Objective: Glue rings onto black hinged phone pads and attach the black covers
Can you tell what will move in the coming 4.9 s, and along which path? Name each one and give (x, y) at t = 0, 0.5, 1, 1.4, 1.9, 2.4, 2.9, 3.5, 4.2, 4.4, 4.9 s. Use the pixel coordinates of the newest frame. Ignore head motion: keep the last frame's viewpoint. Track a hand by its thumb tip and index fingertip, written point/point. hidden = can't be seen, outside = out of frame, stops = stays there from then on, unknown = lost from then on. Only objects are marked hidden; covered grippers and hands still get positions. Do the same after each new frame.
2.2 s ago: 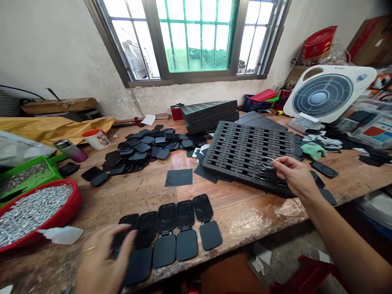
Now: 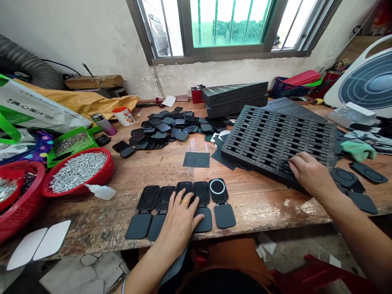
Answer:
silver ring: hidden (233, 174) (199, 191) (200, 191) (199, 192) (198, 189) hidden hidden (180, 156) stops
black hinged phone pad: (202, 206) (202, 206) (202, 206) (202, 206) (202, 206) (198, 200) (175, 166) (176, 162) (191, 174) (198, 201) (201, 206)
black cover with embossed circle: (175, 266) (178, 268) (180, 270) (180, 269) (177, 269) (159, 264) (165, 269) stops
left hand: (202, 213)/(200, 199) (202, 215)/(199, 200) (203, 216)/(199, 199) (205, 215)/(201, 200) (199, 215)/(200, 198) (177, 206)/(180, 193) (183, 215)/(182, 201) (183, 216)/(181, 201) (183, 215)/(182, 201) (183, 216)/(182, 201) (182, 215)/(181, 198)
right hand: (289, 163)/(290, 164) (244, 173)/(243, 169) (203, 184)/(201, 185) (208, 194)/(201, 188) (207, 213)/(207, 207) (207, 217)/(198, 206) (184, 166)/(189, 170) (183, 163)/(186, 166) (198, 182)/(194, 181) (208, 218)/(201, 209) (204, 216)/(203, 209)

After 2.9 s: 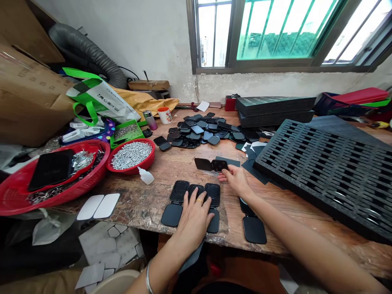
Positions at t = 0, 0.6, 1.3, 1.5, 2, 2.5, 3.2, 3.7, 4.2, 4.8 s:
silver ring: hidden hidden (215, 156) (215, 156) (215, 156) (221, 168) (230, 187) (229, 193) stops
black hinged phone pad: (211, 165) (211, 161) (229, 176) (230, 203) (230, 209) stops
black cover with embossed circle: (193, 257) (193, 258) (194, 258) (193, 257) (192, 257) (197, 267) (204, 282) hidden hidden hidden
left hand: (212, 212)/(212, 199) (212, 213)/(212, 199) (213, 213)/(212, 199) (212, 213)/(212, 199) (211, 213)/(212, 196) (234, 243)/(233, 216) (231, 237)/(233, 215) unknown
right hand: (221, 166)/(223, 171) (218, 164)/(221, 167) (237, 185)/(232, 183) (241, 222)/(233, 211) (236, 219)/(234, 212) unknown

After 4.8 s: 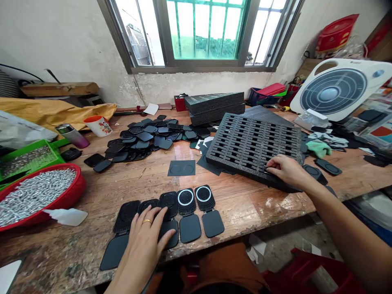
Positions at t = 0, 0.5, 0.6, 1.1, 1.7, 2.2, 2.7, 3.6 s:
silver ring: hidden hidden (268, 167) (174, 201) (168, 206) stops
left hand: (169, 228)/(167, 211) (168, 230)/(167, 213) (168, 230)/(168, 214) (171, 238)/(167, 216) (171, 238)/(168, 221) (169, 229)/(168, 216) (158, 230)/(159, 219) (143, 247)/(146, 232)
right hand: (268, 168)/(269, 169) (270, 167)/(273, 168) (271, 166)/(273, 165) (173, 194)/(177, 190) (174, 197)/(170, 200) (261, 170)/(261, 171) (269, 171)/(270, 172) (168, 198)/(170, 197)

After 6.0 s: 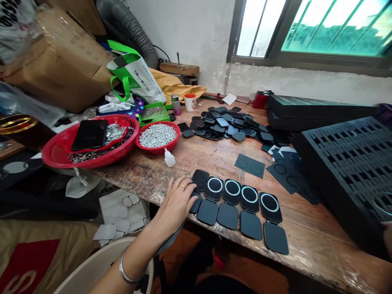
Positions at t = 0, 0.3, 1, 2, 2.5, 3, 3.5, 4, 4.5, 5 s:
black slotted foam tray: hidden (291, 169) (291, 169) outside outside outside outside outside stops
left hand: (196, 197)/(199, 188) (194, 196)/(198, 188) (196, 197)/(200, 189) (202, 188)/(204, 180) (226, 202)/(232, 194) (232, 205)/(238, 197) (228, 204)/(237, 197) (199, 195)/(202, 186) (204, 193)/(207, 182) (226, 192)/(229, 182)

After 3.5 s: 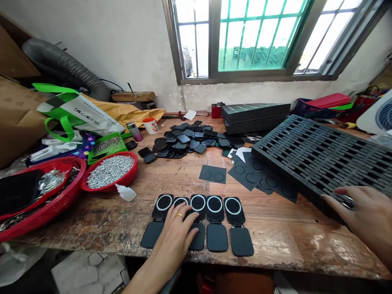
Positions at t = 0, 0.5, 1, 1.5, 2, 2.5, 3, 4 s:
black slotted foam tray: (328, 162) (292, 164) stops
black cover with embossed circle: (220, 175) (220, 175) (220, 175) (218, 180) (198, 206) (202, 219) (189, 222) (189, 214)
black cover with embossed circle: (206, 172) (206, 172) (206, 172) (205, 172) (196, 184) (203, 198) (170, 194) (152, 213)
black cover with embossed circle: hidden hidden hidden hidden (164, 256) (163, 274) (162, 272) (153, 265)
left hand: (193, 226)/(200, 215) (162, 227)/(165, 215) (166, 223)/(170, 208) (184, 215)/(187, 203) (193, 203)/(192, 200) (196, 212)/(198, 205) (191, 217)/(193, 207) (185, 207)/(181, 198)
right hand: (324, 195)/(334, 194) (238, 223)/(231, 203) (225, 192)/(223, 182) (213, 171)/(221, 171) (209, 195)/(209, 186) (206, 192)/(205, 200) (185, 198)/(178, 196) (195, 216)/(189, 218)

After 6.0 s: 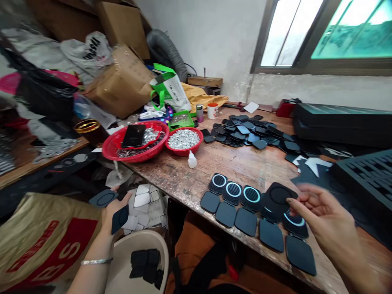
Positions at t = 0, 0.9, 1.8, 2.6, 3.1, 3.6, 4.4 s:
black hinged phone pad: (214, 193) (214, 182) (250, 218) stops
black cover with embossed circle: (279, 196) (296, 194) (269, 208) (269, 207) (268, 205) (267, 204) (265, 207)
black cover with embossed circle: (104, 198) (189, 174) (226, 193) stops
black cover with embossed circle: (120, 219) (186, 204) (212, 229) (213, 229) (217, 233) stops
left hand: (133, 190)/(125, 188) (215, 183)/(208, 172) (255, 211)/(254, 202) (257, 208)/(254, 202) (257, 205)/(255, 199) (257, 205)/(254, 199) (254, 207)/(254, 201)
right hand: (289, 202)/(297, 186) (310, 203)/(310, 208) (284, 206)/(286, 213) (281, 205)/(285, 212) (280, 206)/(285, 215) (280, 205)/(284, 215) (277, 207)/(290, 213)

